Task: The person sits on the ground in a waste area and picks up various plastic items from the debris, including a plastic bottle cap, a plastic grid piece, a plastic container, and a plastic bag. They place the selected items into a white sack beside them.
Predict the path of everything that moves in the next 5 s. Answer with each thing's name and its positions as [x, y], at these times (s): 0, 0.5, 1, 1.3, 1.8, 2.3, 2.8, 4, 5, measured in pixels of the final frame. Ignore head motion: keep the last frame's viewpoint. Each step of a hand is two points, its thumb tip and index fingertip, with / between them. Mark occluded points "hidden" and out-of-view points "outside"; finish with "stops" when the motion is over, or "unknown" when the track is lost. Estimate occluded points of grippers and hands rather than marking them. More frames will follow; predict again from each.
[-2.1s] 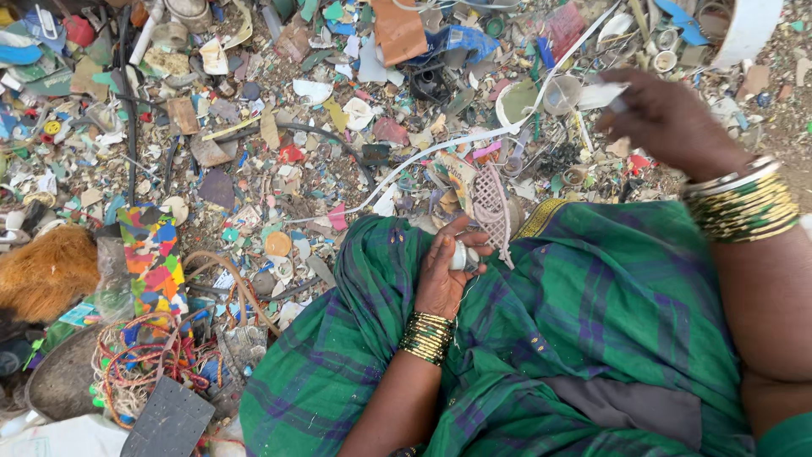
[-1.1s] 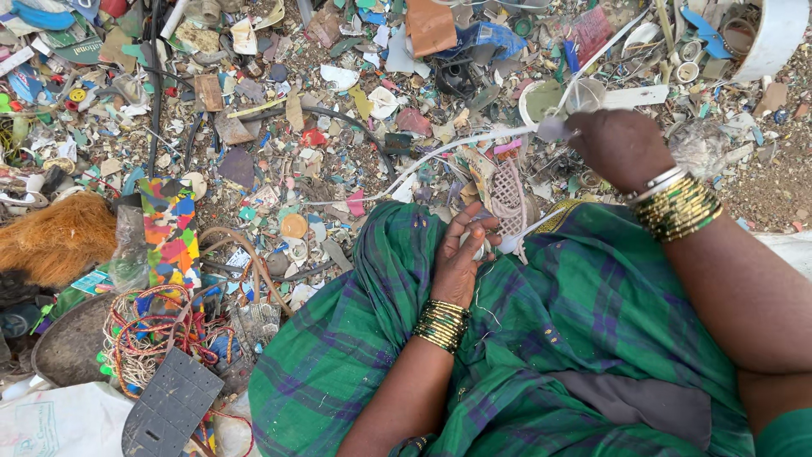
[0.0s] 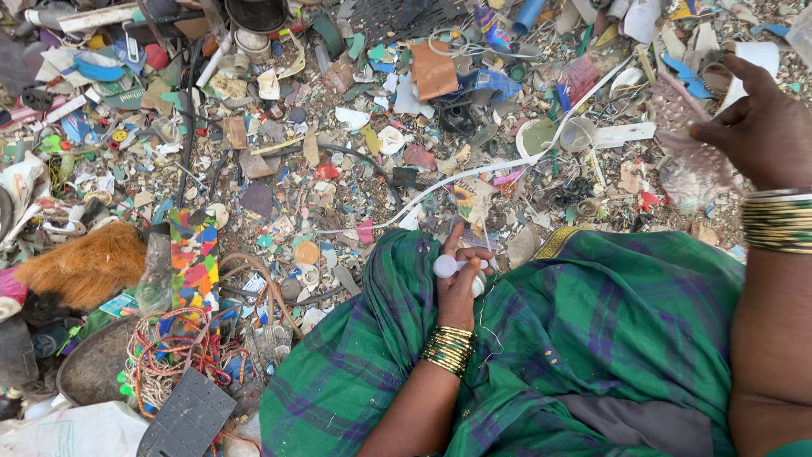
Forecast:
pink plastic grid piece: [679, 127] [471, 249] [477, 258] [477, 255] [480, 253] [480, 251] [488, 258] [505, 269] [496, 252]
flat white plastic strip: [624, 135] [624, 135] [614, 139] [650, 140] [634, 122] [592, 130] [587, 184] [616, 104] [677, 58]
small lavender bottle cap: [445, 267] [444, 268] [442, 275] [443, 273] [448, 270] [450, 271] [451, 268] [466, 273] [464, 265]
white ribbed bottle cap: [477, 284] [472, 293] [473, 298] [475, 296] [477, 293] [482, 293] [478, 292] [493, 302] [492, 289]
small clear plastic cup: [577, 135] [577, 135] [577, 135] [577, 135] [577, 135] [571, 140] [544, 209] hidden hidden
olive green plastic shard: [538, 137] [538, 137] [538, 137] [538, 137] [538, 137] [538, 137] [538, 137] hidden [626, 51]
left hand: [477, 260]/[462, 226] [468, 262]/[466, 249] [466, 265]/[467, 265] [469, 264]/[469, 263] [474, 262]/[469, 260] [478, 262]/[478, 254] [478, 261]/[483, 242] [500, 272]/[503, 264] [492, 258]/[491, 250]
right hand: [697, 135]/[740, 74] [486, 251]/[476, 230] [617, 142]/[615, 116] [649, 148]/[664, 132] [607, 117]/[615, 102] [568, 147]/[576, 144] [568, 196]/[563, 188] [598, 119]/[598, 107] [646, 72]/[654, 60]

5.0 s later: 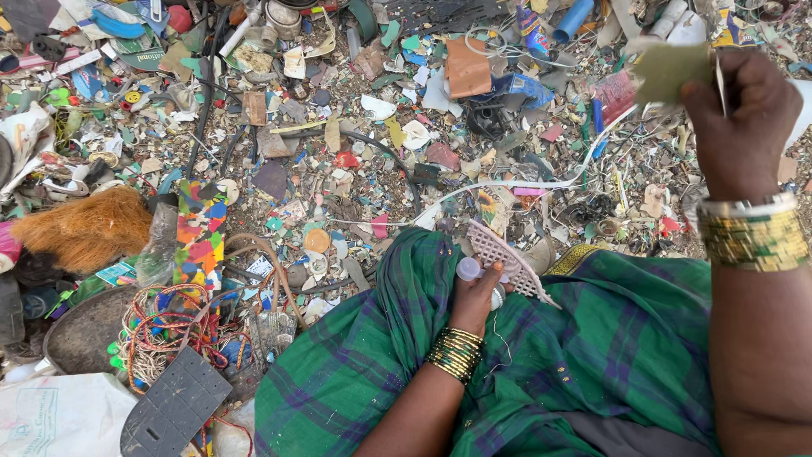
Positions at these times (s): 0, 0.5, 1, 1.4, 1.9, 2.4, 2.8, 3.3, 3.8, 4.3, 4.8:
pink plastic grid piece: [505, 260] [529, 277] [534, 264] [503, 287] [495, 302] [495, 303] [581, 255] outside hidden hidden hidden
flat white plastic strip: [721, 86] [534, 231] hidden hidden hidden hidden hidden hidden hidden hidden hidden
small lavender bottle cap: [469, 269] [470, 263] [450, 258] hidden hidden hidden hidden hidden hidden hidden hidden
white ribbed bottle cap: [496, 297] [500, 292] [483, 285] [483, 297] hidden hidden hidden hidden hidden hidden hidden
olive green plastic shard: [672, 72] [509, 241] [525, 221] [490, 257] [479, 280] [480, 280] [589, 224] outside hidden hidden hidden
broken white plastic container: [799, 112] [799, 112] [799, 112] [799, 112] [799, 112] [799, 112] [799, 112] [799, 112] [799, 112] [772, 110] [717, 105]
jagged blue plastic piece: [722, 106] [722, 106] [722, 106] [722, 106] [722, 106] [722, 106] [722, 106] [722, 106] [722, 106] [722, 106] [689, 105]
left hand: [499, 266]/[499, 258] [487, 255]/[503, 259] [472, 247]/[482, 235] [462, 248]/[479, 235] [435, 260]/[458, 227] [428, 262]/[449, 225] [419, 242]/[440, 218] [400, 225]/[404, 202] [448, 268]/[448, 250] [459, 310]/[464, 300] [460, 323]/[463, 311]
right hand: [684, 97]/[695, 86] [519, 248]/[523, 230] [519, 236]/[519, 211] [485, 279]/[477, 250] [481, 307]/[461, 268] [479, 302]/[465, 268] [574, 251]/[554, 218] outside outside [717, 131]/[809, 97] [676, 140]/[742, 89]

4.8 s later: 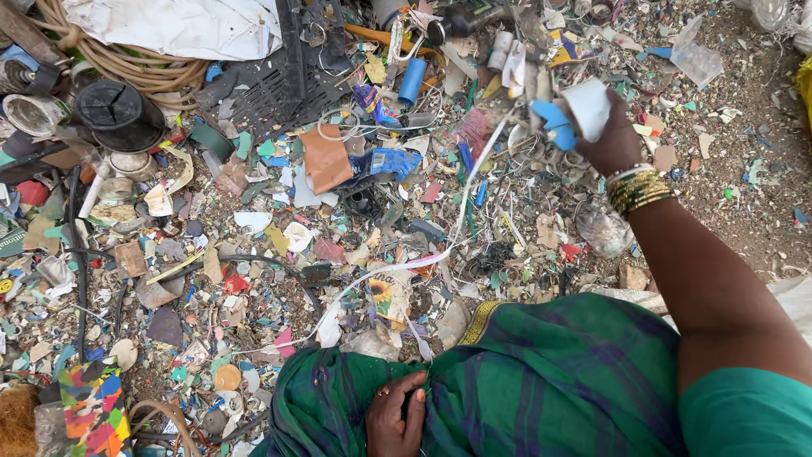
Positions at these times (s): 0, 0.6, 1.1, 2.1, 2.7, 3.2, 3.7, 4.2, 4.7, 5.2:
broken white plastic container: [587, 109] [652, 114] [511, 211] [511, 211] [511, 211] [527, 158] [415, 308] [417, 345] stops
jagged blue plastic piece: [554, 123] [441, 263] stops
translucent plastic sheet: hidden hidden hidden [540, 133] [428, 141] [211, 333] stops
orange and grey plastic piece: hidden [585, 151] [585, 151] [585, 151] [585, 151] [585, 151] [547, 168] [508, 185] [505, 192] [505, 192]
left hand: [418, 392]/[418, 378] [423, 387]/[422, 372] [412, 383]/[409, 363] [425, 351]/[425, 334] [428, 342]/[426, 324] [432, 338]/[430, 321] [366, 355]/[390, 309] [394, 330]/[404, 311] [402, 331]/[403, 306] [385, 332]/[396, 307]
right hand: [572, 142]/[611, 80] [620, 130]/[680, 86] [541, 183]/[541, 141] [583, 134]/[589, 121] [527, 157]/[517, 146] [537, 187]/[540, 133] [496, 229]/[479, 210] [511, 206]/[517, 181] [469, 274]/[461, 256] [535, 215]/[537, 194]

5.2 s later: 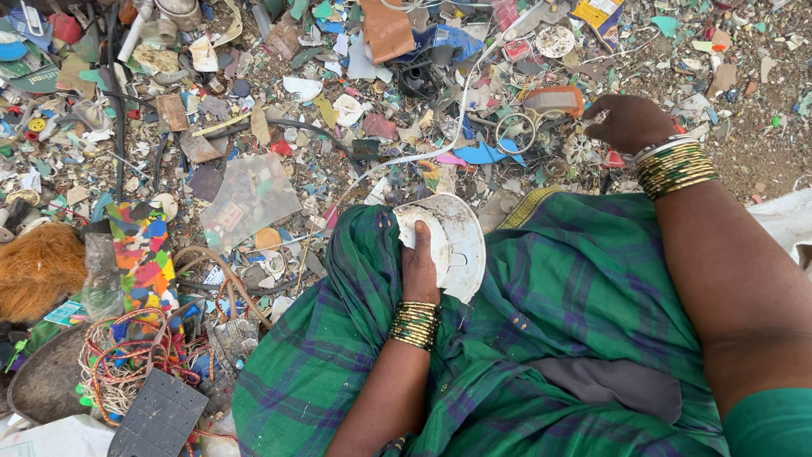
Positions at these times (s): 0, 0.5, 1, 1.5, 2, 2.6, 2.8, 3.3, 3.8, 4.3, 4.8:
broken white plastic container: [447, 244] [451, 243] [450, 245] [427, 252] [427, 254] [426, 253] [430, 255] [437, 256] [438, 252] stops
round white cap: hidden hidden hidden hidden [520, 200] [471, 243] [473, 248] [479, 250] stops
orange and grey plastic piece: [552, 102] [552, 102] [552, 102] [552, 102] [552, 102] [547, 97] [549, 92] [552, 75] stops
thin white plastic ring: [515, 133] [515, 133] [515, 133] [515, 133] [515, 133] [515, 133] [515, 133] [515, 133] [515, 133] [515, 133] [552, 134]
left hand: [417, 225]/[423, 211] [423, 225]/[428, 210] [418, 225]/[427, 210] [398, 225]/[445, 211] [399, 228]/[447, 202] [411, 231]/[448, 216] [414, 233]/[453, 219] [418, 232]/[460, 219] stops
right hand: [577, 131]/[580, 113] [603, 97]/[606, 78] [567, 131]/[581, 121] [553, 174]/[559, 158] [507, 196]/[504, 187] [545, 117]/[547, 113] [548, 116]/[552, 111] [553, 100]/[555, 83] [568, 82]/[572, 87] [523, 115]/[549, 112] [522, 97]/[516, 77]

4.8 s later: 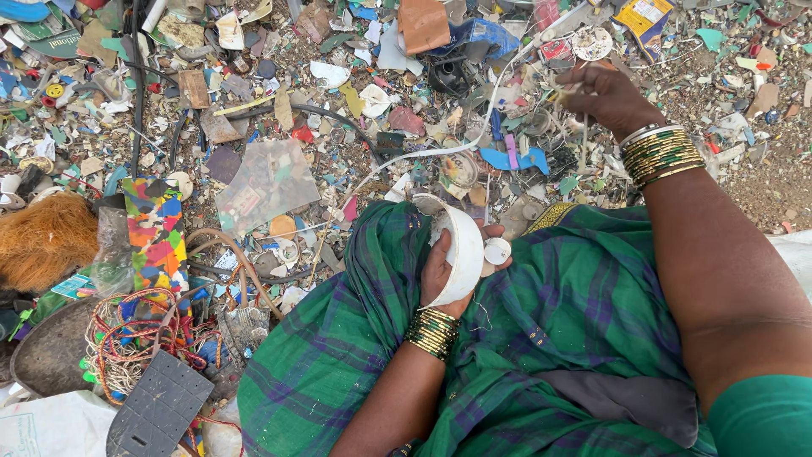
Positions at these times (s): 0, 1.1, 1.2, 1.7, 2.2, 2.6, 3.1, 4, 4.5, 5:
broken white plastic container: [457, 251] [460, 248] [460, 249] [462, 247] [462, 245] [454, 244] [445, 244] [436, 241] [417, 249] [397, 254]
jagged blue plastic piece: [514, 159] [514, 159] [514, 159] [514, 159] [508, 124] [520, 209] [510, 219] [458, 207] [444, 227] [430, 225]
round white cap: [497, 251] [499, 249] [498, 249] [500, 246] [499, 246] [492, 242] [487, 236] hidden hidden hidden
curved grey-green plastic scrap: hidden [547, 97] [547, 99] [569, 97] [534, 130] [544, 128] [525, 156] [487, 212] [466, 245] hidden
left hand: [440, 231]/[479, 221] [443, 231]/[482, 219] [443, 231]/[482, 219] [445, 228]/[482, 217] [443, 228]/[482, 216] [437, 227]/[472, 213] [437, 218]/[464, 208] [422, 237]/[437, 209] [419, 236]/[438, 208] [400, 242]/[415, 213]
right hand: [552, 101]/[548, 79] [540, 119]/[558, 79] [542, 127]/[558, 90] [552, 113]/[563, 97] [532, 145]/[539, 128] [531, 150]/[547, 143] [523, 223]/[508, 196] [467, 238]/[466, 202] [446, 272]/[450, 220] [420, 264]/[437, 229]

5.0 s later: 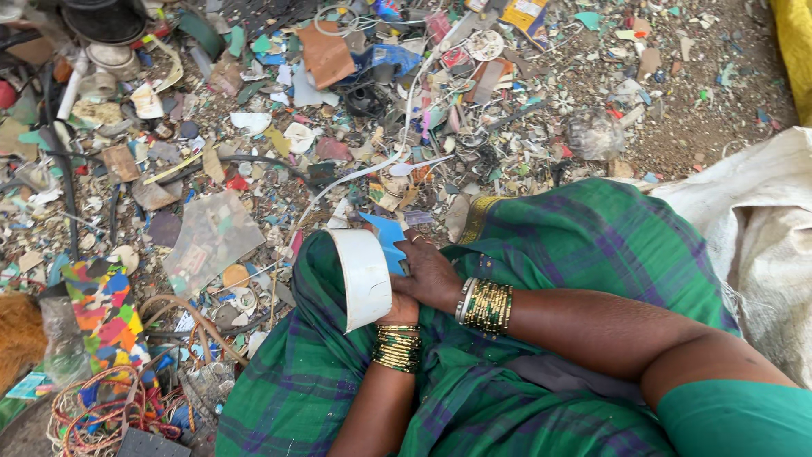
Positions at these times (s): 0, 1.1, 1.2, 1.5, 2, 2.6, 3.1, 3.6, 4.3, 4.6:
broken white plastic container: [362, 277] [346, 237] [362, 216] [751, 267] [768, 319] [793, 379] outside hidden hidden hidden
jagged blue plastic piece: [386, 241] [386, 183] [408, 154] outside outside outside hidden hidden hidden hidden
left hand: [362, 264]/[371, 233] [334, 236]/[348, 204] [344, 216]/[361, 181] [704, 249]/[689, 187] [752, 272]/[743, 277] [810, 370]/[792, 321] outside [458, 234]/[452, 200] [439, 243]/[428, 217] [449, 241]/[438, 214]
right hand: [387, 281]/[396, 244] [364, 206]/[386, 171] [379, 187]/[405, 155] outside outside outside outside [782, 191]/[787, 163] [440, 115]/[459, 88] [471, 114]/[468, 98]

